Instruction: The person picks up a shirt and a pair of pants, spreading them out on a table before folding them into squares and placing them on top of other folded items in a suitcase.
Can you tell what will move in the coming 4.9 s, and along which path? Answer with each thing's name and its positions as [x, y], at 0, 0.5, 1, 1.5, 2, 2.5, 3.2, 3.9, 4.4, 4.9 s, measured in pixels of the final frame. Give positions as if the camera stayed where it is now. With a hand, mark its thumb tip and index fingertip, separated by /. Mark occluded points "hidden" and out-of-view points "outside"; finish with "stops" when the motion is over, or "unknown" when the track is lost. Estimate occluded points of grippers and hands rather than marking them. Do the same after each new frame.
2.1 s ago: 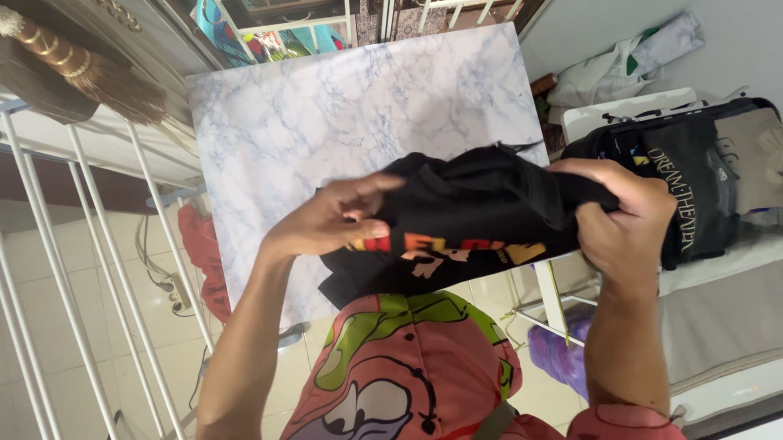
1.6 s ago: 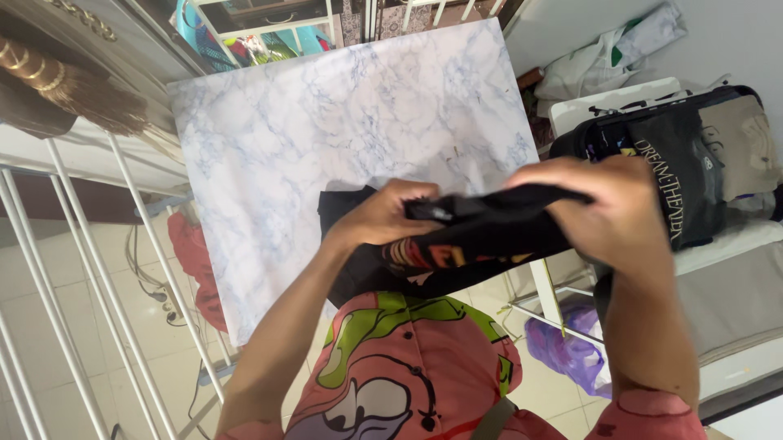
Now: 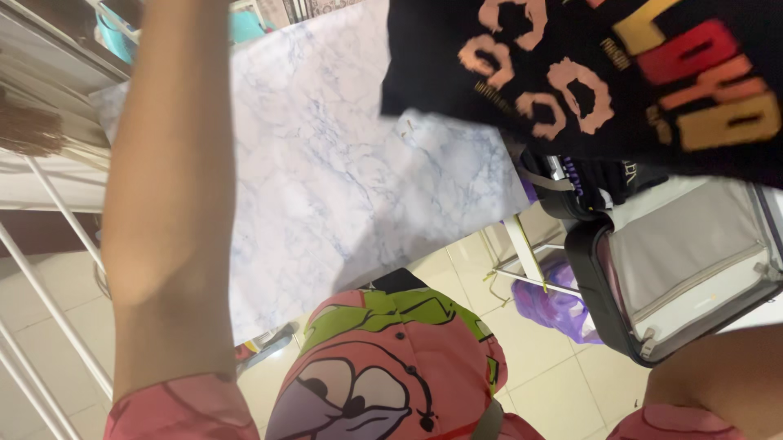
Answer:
black printed T-shirt: [575, 79] [335, 131] [335, 120] [339, 128] [321, 140] [300, 146] [289, 122] [287, 115] [293, 122] [305, 108]
right hand: [654, 170]/[669, 170] [319, 290]/[309, 270] [433, 198]/[422, 176] [432, 193]/[429, 186] [372, 194]/[370, 171] [395, 131]/[396, 99] [343, 106]/[338, 72] [313, 90]/[301, 56] [347, 40]/[346, 5] [398, 42]/[401, 12]

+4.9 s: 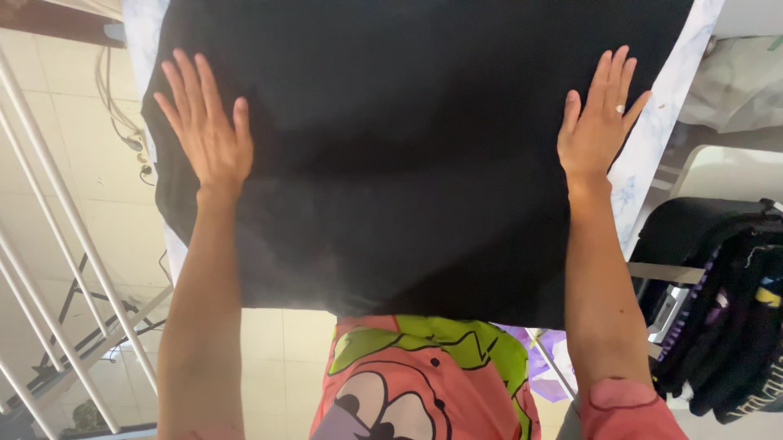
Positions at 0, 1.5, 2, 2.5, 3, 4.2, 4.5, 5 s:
black printed T-shirt: [404, 134] [402, 177] [405, 171] [396, 163] [402, 172] [387, 162] [377, 160] [391, 144]
left hand: [247, 97]/[203, 56] [329, 249]/[299, 219] [273, 275]/[239, 263] [267, 272]/[258, 273] [268, 289]/[282, 284] [215, 265]/[234, 252] [199, 259]/[214, 244] [230, 228]/[201, 218]
right hand: [569, 89]/[601, 49] [420, 261]/[429, 231] [527, 272]/[554, 253] [446, 299]/[448, 282] [452, 300]/[454, 281] [550, 300]/[551, 288] [586, 286]/[585, 266] [560, 228]/[574, 218]

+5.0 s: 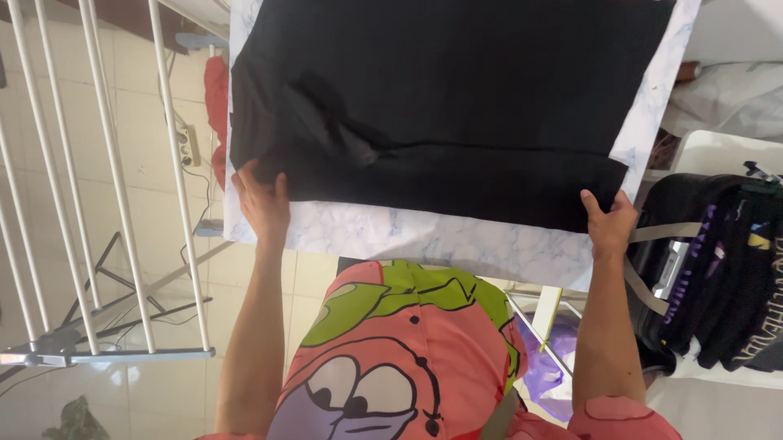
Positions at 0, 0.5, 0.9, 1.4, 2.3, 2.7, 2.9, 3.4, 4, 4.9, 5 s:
black printed T-shirt: [440, 104] [442, 117] [440, 116] [435, 115] [441, 121] [443, 124] [438, 123] [435, 117] [442, 119] stops
left hand: [279, 175]/[255, 162] [259, 186]/[249, 186] [290, 168]/[266, 144] [291, 127]/[271, 116] [430, 213]/[423, 174] [406, 189]/[408, 161] [426, 167]/[430, 148] [443, 157]/[439, 152] [467, 208]/[466, 166] [431, 202]/[417, 162] [420, 203]/[404, 163]
right hand: [583, 194]/[595, 187] [598, 205]/[610, 200] [586, 199]/[607, 206] [599, 192]/[603, 184] [637, 190]/[639, 184] [587, 201]/[613, 192] [569, 218]/[604, 203] [584, 219]/[600, 198] [628, 185]/[636, 180] [536, 198]/[555, 167] [560, 197]/[581, 167]

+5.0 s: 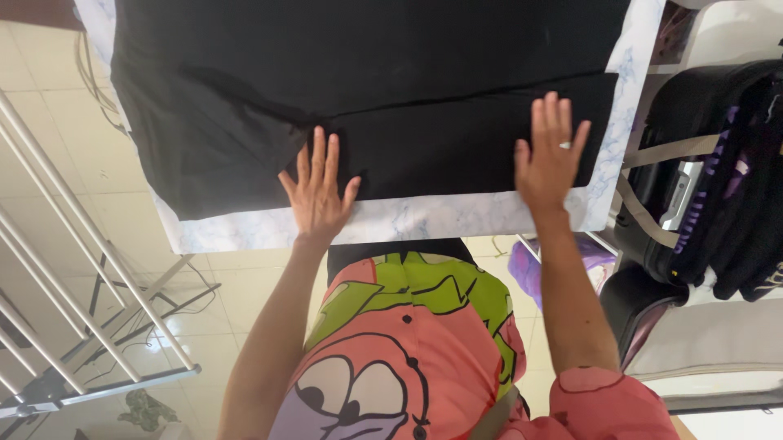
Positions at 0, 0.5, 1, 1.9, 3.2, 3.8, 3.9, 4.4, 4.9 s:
black printed T-shirt: [365, 79] [356, 78] [319, 77] [285, 80] [278, 75] [271, 74] [273, 73] [303, 79] [351, 90]
left hand: [359, 176]/[332, 135] [262, 181]/[219, 159] [244, 175]/[198, 155] [248, 172]/[193, 152] [242, 148]/[194, 121] [200, 172]/[154, 157] [200, 170]/[153, 156] [182, 123]/[125, 99] [342, 91]/[309, 42]
right hand: [519, 140]/[537, 102] [499, 136]/[523, 98] [300, 172]/[277, 135] [239, 63]/[246, 45] [193, 51]/[191, 47] [203, 126]/[158, 92] [203, 106]/[157, 68] [338, 60]/[328, 10] [362, 100]/[358, 53]

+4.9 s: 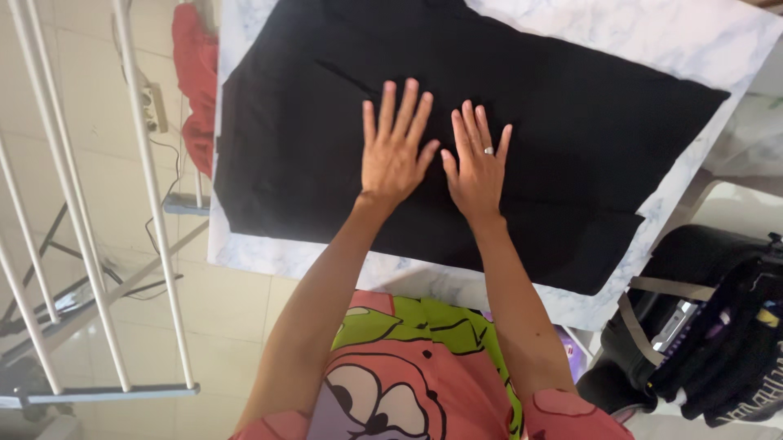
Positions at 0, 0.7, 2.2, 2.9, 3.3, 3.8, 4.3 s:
black printed T-shirt: [447, 144] [472, 155] [452, 152] [449, 153] [459, 159] [444, 147] [448, 145]
left hand: [440, 144]/[431, 94] [461, 141]/[453, 87] [341, 117]/[305, 80] [315, 85]/[303, 65] [362, 195]/[342, 158] [362, 186]/[334, 150] [359, 179]/[328, 142]
right hand: [447, 152]/[463, 113] [507, 135]/[532, 100] [388, 155]/[419, 133] [390, 164]/[403, 161] [435, 200]/[449, 188] [433, 179]/[435, 166] [392, 144]/[385, 118]

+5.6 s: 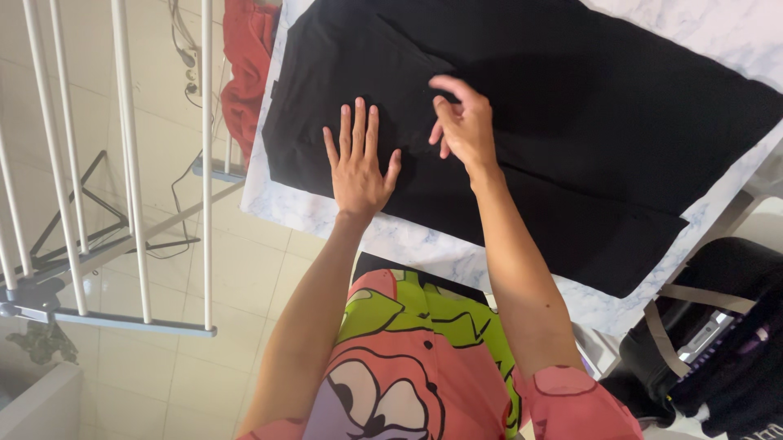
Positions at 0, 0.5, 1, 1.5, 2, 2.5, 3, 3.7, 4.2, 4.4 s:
black printed T-shirt: [495, 120] [502, 126] [492, 120] [473, 130] [484, 148] [485, 148] [493, 148] [489, 153] [490, 154] [484, 159]
left hand: [397, 151]/[371, 106] [399, 155]/[374, 109] [390, 157]/[367, 113] [272, 121]/[309, 125] [326, 137]/[324, 151] [326, 150]/[322, 145] [336, 180]/[328, 168] [337, 177]/[326, 165] [378, 200]/[372, 152] [362, 178]/[347, 130]
right hand: [439, 99]/[439, 73] [456, 84]/[469, 58] [407, 93]/[426, 87] [373, 197]/[360, 176] [430, 177]/[447, 175] [428, 177]/[435, 164] [428, 176]/[440, 167] [422, 192]/[442, 164] [421, 169]/[431, 169] [419, 174]/[426, 165]

